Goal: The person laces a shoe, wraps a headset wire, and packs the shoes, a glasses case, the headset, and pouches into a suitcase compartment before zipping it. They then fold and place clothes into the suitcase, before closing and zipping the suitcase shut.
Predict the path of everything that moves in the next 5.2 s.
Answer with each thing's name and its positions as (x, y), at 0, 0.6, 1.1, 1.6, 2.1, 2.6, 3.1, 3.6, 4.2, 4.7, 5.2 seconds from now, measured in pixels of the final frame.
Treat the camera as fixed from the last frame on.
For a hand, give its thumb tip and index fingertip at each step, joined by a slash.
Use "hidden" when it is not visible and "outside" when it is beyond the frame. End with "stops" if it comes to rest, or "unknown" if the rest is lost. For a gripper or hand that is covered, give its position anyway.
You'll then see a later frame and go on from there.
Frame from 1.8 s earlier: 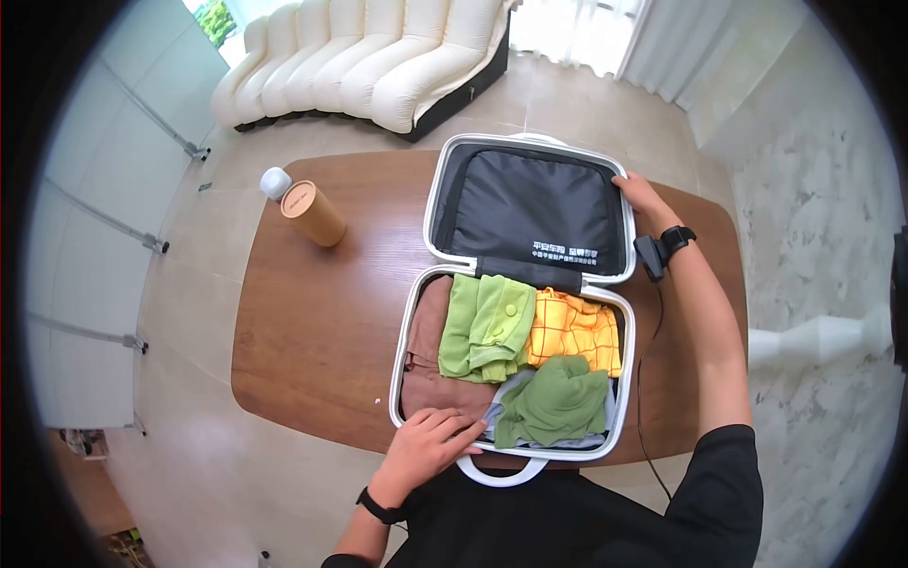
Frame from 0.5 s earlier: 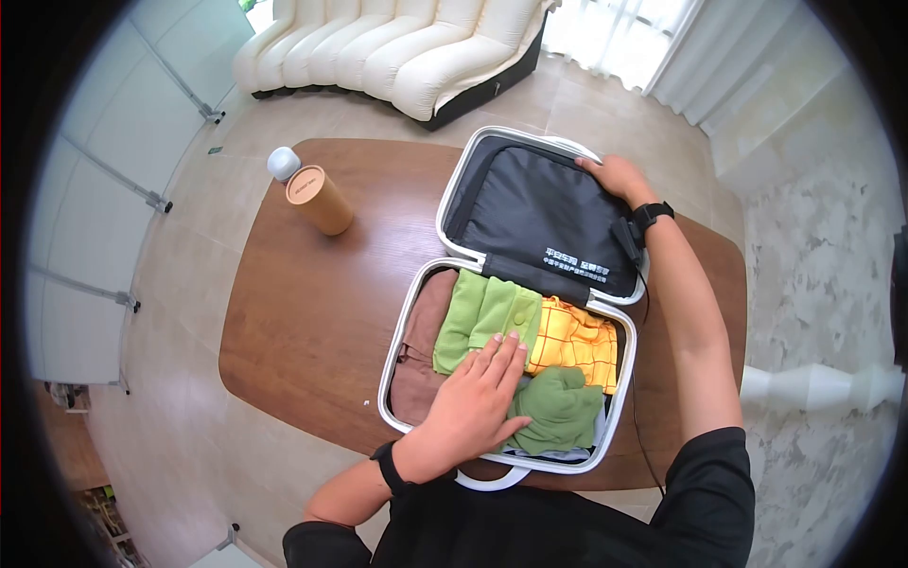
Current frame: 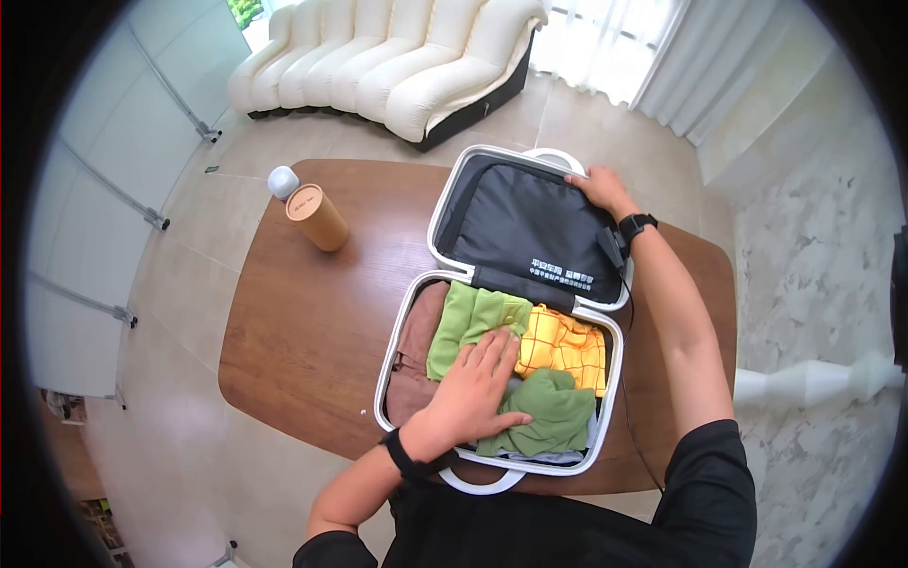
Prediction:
white ribbed hard-shell suitcase: (511, 312) (511, 324) (519, 357) (517, 352) (503, 350) (509, 346) (534, 345) stops
left hand: (526, 415)/(512, 340) (453, 456)/(456, 426) (456, 455)/(455, 435) (409, 448)/(389, 426) (415, 429)/(385, 393) (419, 426)/(400, 394) (395, 402)/(402, 376) (444, 240)/(465, 256) (453, 258)/(463, 255) stops
right hand: (564, 176)/(585, 180) (595, 146)/(618, 141) (592, 442)/(582, 439) (546, 479)/(545, 482) (502, 497)/(498, 493) (499, 508)/(503, 492) (510, 486)/(525, 475) (514, 473)/(512, 448) stops

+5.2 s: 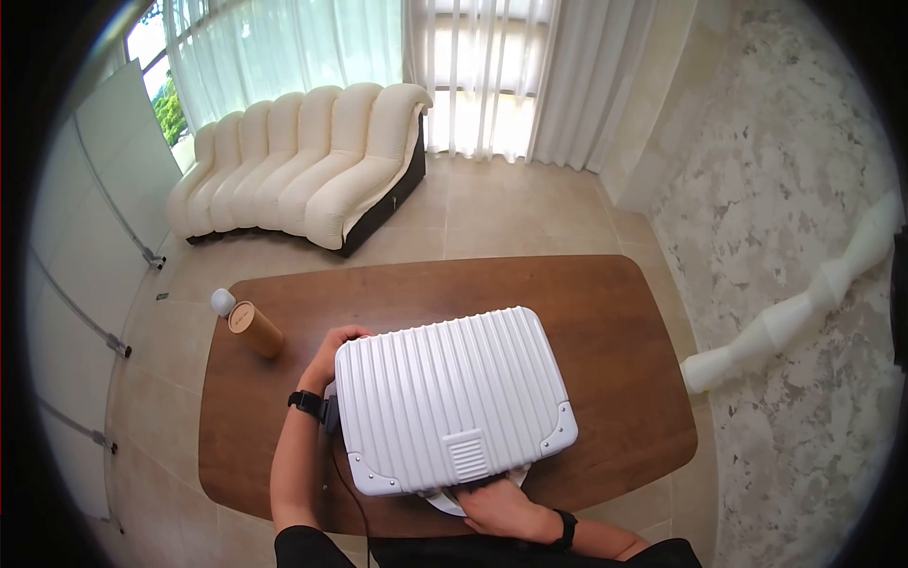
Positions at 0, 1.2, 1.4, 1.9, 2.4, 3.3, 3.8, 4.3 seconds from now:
white ribbed hard-shell suitcase: (453, 400) (446, 406) (446, 406) (443, 405) (443, 405) (431, 405) (416, 413) (402, 418)
left hand: (369, 343)/(375, 341) (340, 377)/(336, 373) (342, 377)/(336, 368) (347, 376)/(340, 366) (330, 378)/(335, 370) (339, 465)/(338, 454) (352, 497)/(348, 486) (359, 497)/(352, 487)
right hand: (468, 519)/(460, 493) (451, 514)/(459, 489) (454, 521)/(460, 497) (442, 502)/(408, 473) (435, 498)/(396, 444) (431, 494)/(394, 440) (429, 492)/(393, 442) (425, 492)/(398, 430)

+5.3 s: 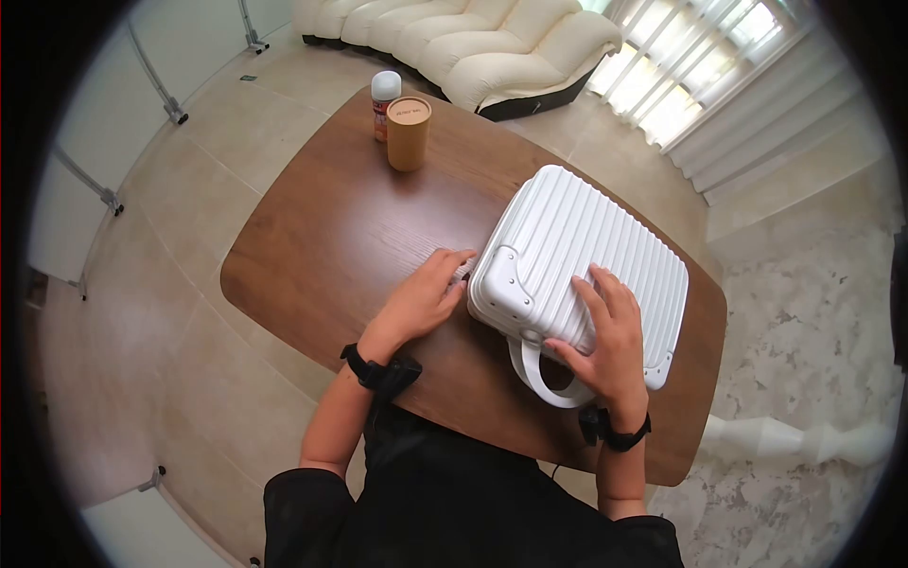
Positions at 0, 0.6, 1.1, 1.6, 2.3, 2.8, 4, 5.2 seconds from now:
white ribbed hard-shell suitcase: (579, 275) (570, 261) (568, 263) (572, 264) (573, 267) (575, 269) (589, 275) (595, 290)
left hand: (461, 285)/(468, 256) (450, 276)/(454, 275) (453, 310)/(453, 304) (457, 320)/(452, 317) (456, 337)/(455, 330) (493, 364)/(492, 353) (534, 333)/(561, 305) (563, 416)/(581, 403)

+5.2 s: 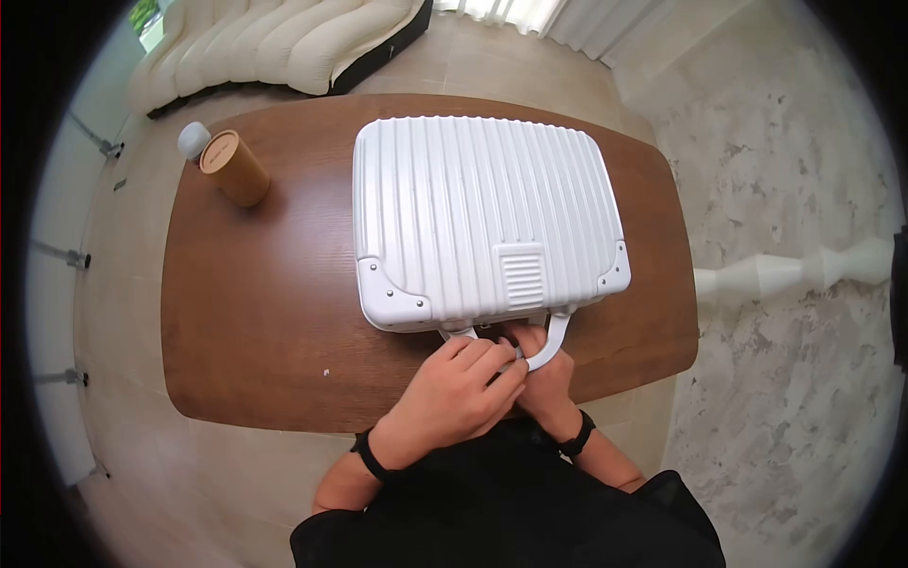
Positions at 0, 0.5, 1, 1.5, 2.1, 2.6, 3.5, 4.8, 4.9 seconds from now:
white ribbed hard-shell suitcase: (488, 222) (494, 225) (493, 222) (486, 220) (477, 225) (471, 226) (463, 220) (483, 272) (489, 276)
left hand: (510, 385)/(522, 366) (525, 379)/(530, 356) (518, 378)/(513, 358) (465, 369)/(440, 364) (445, 378)/(410, 366) (465, 360)/(428, 362) (464, 363)/(421, 367) (501, 408)/(505, 325) (501, 403)/(505, 318)
right hand: (506, 343)/(509, 324) (490, 345)/(496, 342) (532, 336)/(544, 341) (559, 355)/(571, 363) (526, 370)/(544, 374) (527, 371)/(548, 383) (592, 244)/(591, 243) (546, 378)/(558, 380) (544, 377)/(556, 379)

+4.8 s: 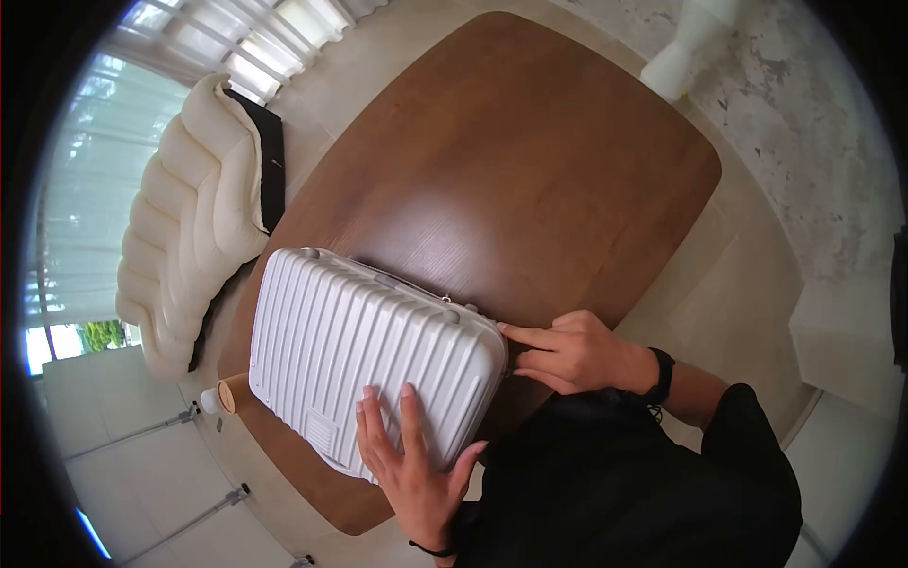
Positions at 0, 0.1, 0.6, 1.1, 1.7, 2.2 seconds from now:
left hand: (479, 440)/(413, 395) (481, 433)/(411, 387) (472, 436)/(406, 390) (467, 438)/(407, 390) (463, 445)/(406, 400) (316, 445)/(299, 418)
right hand: (524, 372)/(538, 363) (524, 370)/(539, 361) (519, 341)/(522, 332) (485, 305)/(493, 297) (464, 308)/(482, 301) (491, 304)/(500, 306)

